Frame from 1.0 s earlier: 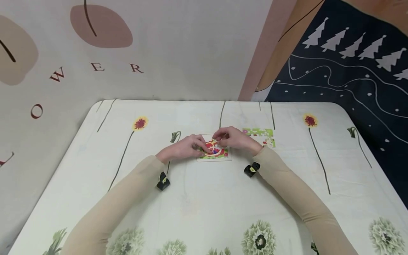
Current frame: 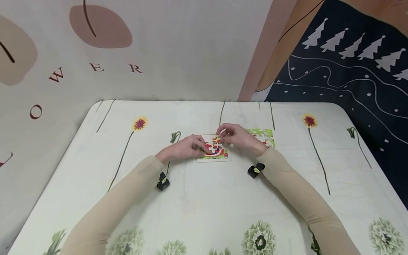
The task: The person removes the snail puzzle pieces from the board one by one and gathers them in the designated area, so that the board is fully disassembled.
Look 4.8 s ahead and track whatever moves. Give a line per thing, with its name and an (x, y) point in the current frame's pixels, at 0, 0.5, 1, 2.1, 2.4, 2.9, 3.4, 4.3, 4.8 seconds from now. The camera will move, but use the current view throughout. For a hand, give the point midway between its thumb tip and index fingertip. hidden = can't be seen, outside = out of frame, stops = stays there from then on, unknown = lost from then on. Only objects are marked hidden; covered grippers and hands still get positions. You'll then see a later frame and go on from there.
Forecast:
red and yellow snail shell center puzzle piece: (216, 143) (223, 141) (234, 141) (255, 141) (257, 141) stops
right hand: (213, 138) (219, 136) (230, 135) (252, 135) (254, 136) (255, 136) (254, 136) (252, 136) (236, 136)

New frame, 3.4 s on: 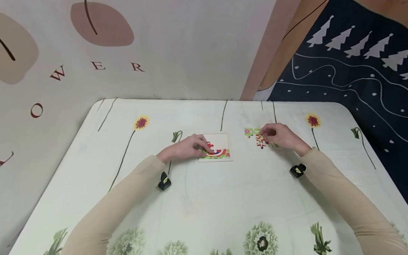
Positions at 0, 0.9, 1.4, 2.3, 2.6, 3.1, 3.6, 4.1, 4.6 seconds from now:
green edge puzzle piece with red patch: hidden hidden (207, 146) (207, 146) (207, 146) (208, 146) (208, 146) (212, 144) (219, 142)
right hand: (256, 136) (255, 136) (239, 136) (210, 142) (205, 143) (205, 142) (203, 142) (209, 140) (217, 139)

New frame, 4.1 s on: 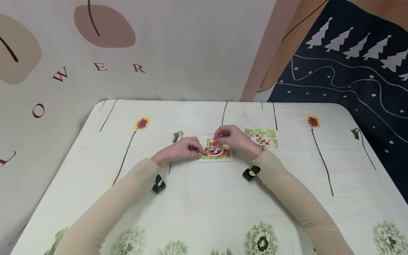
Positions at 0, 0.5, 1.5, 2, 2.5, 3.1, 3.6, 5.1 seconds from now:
green edge puzzle piece with red patch: (212, 144) (220, 143) (245, 140) (250, 141) stops
left hand: (198, 156) (197, 156) (197, 156) (197, 156) (197, 156) (197, 156) (198, 156) (209, 154)
right hand: (209, 140) (218, 139) (243, 137) (247, 138) (248, 138) (248, 138) (247, 138) (221, 149)

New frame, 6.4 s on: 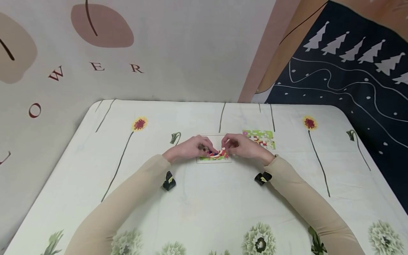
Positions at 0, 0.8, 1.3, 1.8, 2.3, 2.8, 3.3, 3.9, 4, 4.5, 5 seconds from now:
corner puzzle piece with red snail tail and flower: (224, 153) (234, 148) (251, 144) (267, 138) (272, 147) (272, 152) stops
right hand: (219, 149) (231, 143) (246, 139) (262, 134) (269, 141) (269, 149) (268, 150) (268, 151) (268, 152) (264, 147) (244, 146)

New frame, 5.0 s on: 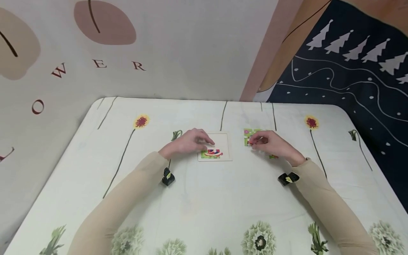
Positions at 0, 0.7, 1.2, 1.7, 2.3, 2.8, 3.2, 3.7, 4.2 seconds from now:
edge puzzle piece with purple, red and white stripes: (215, 154) (215, 154) (215, 154) (215, 153) (215, 153) (216, 152) (223, 151) (233, 149) (245, 149)
right hand: (246, 145) (224, 152) (217, 152) (212, 153) (212, 152) (215, 149) (221, 147) (232, 145) (243, 145)

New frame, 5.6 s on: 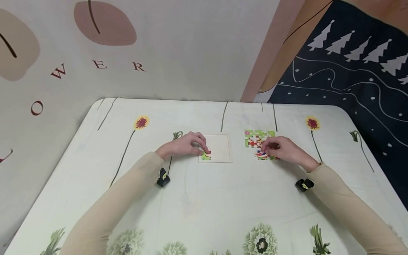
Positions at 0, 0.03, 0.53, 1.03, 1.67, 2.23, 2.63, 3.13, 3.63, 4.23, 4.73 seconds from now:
green corner puzzle piece with red tab: (207, 155) (207, 155) (207, 155) (207, 155) (207, 155) (207, 155) (207, 155) (206, 154) (206, 154) (211, 155) (218, 154)
left hand: (200, 154) (200, 154) (200, 154) (200, 154) (196, 151) (196, 144) stops
right hand: (259, 151) (259, 151) (260, 151) (259, 148) (236, 146) (216, 151) (208, 150) (202, 150) (203, 150) (207, 149) (215, 149)

